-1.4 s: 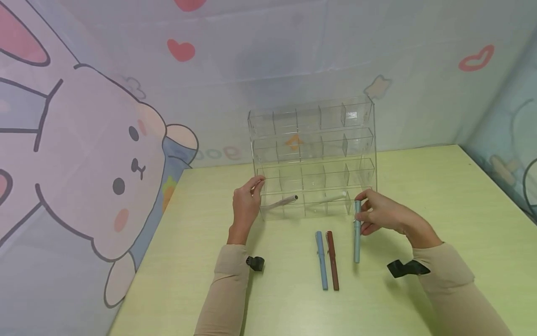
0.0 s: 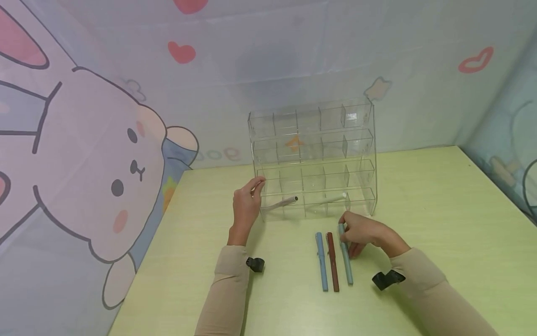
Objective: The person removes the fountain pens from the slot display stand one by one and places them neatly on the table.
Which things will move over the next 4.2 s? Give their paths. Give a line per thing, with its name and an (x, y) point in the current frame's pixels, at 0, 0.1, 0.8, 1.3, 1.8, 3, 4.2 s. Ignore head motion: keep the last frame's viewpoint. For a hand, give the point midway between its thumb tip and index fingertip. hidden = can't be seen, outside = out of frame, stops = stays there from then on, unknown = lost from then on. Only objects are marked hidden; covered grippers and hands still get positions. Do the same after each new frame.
right hand: (333, 229) (332, 231) (331, 236) (331, 237) (332, 237) (338, 209) (332, 193)

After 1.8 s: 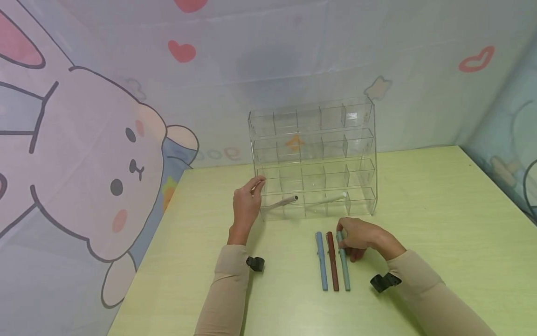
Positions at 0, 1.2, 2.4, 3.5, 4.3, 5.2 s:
pale green fountain pen: (329, 200) (329, 200) (329, 200) (328, 194) (333, 188) (347, 183)
right hand: (332, 237) (338, 209) (332, 193) (326, 186) (338, 174) (350, 169)

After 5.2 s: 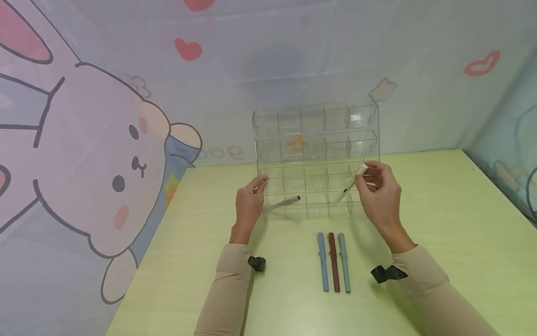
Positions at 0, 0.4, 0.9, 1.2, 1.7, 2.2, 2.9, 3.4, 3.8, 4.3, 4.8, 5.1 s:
pale green fountain pen: (350, 185) (357, 185) (366, 191) (369, 191) (370, 189) (372, 194) (368, 205) (368, 221) (366, 229) (361, 243) (356, 255) (354, 259)
right hand: (353, 170) (358, 169) (366, 172) (369, 171) (372, 167) (372, 170) (366, 179) (361, 195) (358, 202) (349, 216) (344, 228) (342, 230)

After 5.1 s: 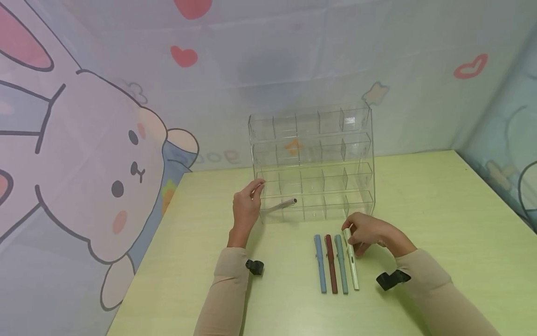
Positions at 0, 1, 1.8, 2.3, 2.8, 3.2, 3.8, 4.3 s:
right hand: (339, 231) (338, 234) (341, 237) (341, 233) (340, 212) (324, 205) (301, 199) (289, 200)

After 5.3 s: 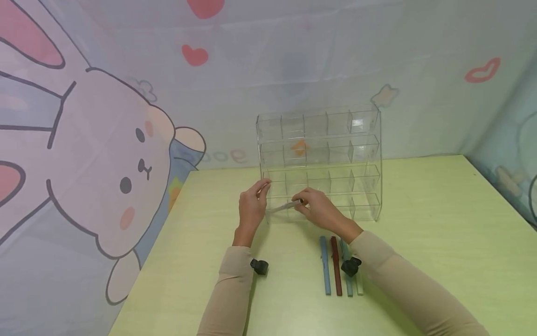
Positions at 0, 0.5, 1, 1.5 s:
grayish pink fountain pen: (285, 206) (295, 201) (310, 198) (332, 198)
right hand: (290, 203) (298, 199) (311, 194) (329, 190)

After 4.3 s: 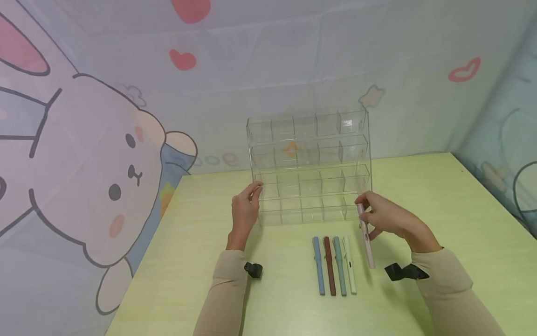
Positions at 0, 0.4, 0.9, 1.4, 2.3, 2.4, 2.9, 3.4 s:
grayish pink fountain pen: (366, 236) (367, 244) (366, 251) (363, 254) (360, 261) stops
right hand: (350, 205) (350, 216) (349, 223) (348, 227) (345, 234) stops

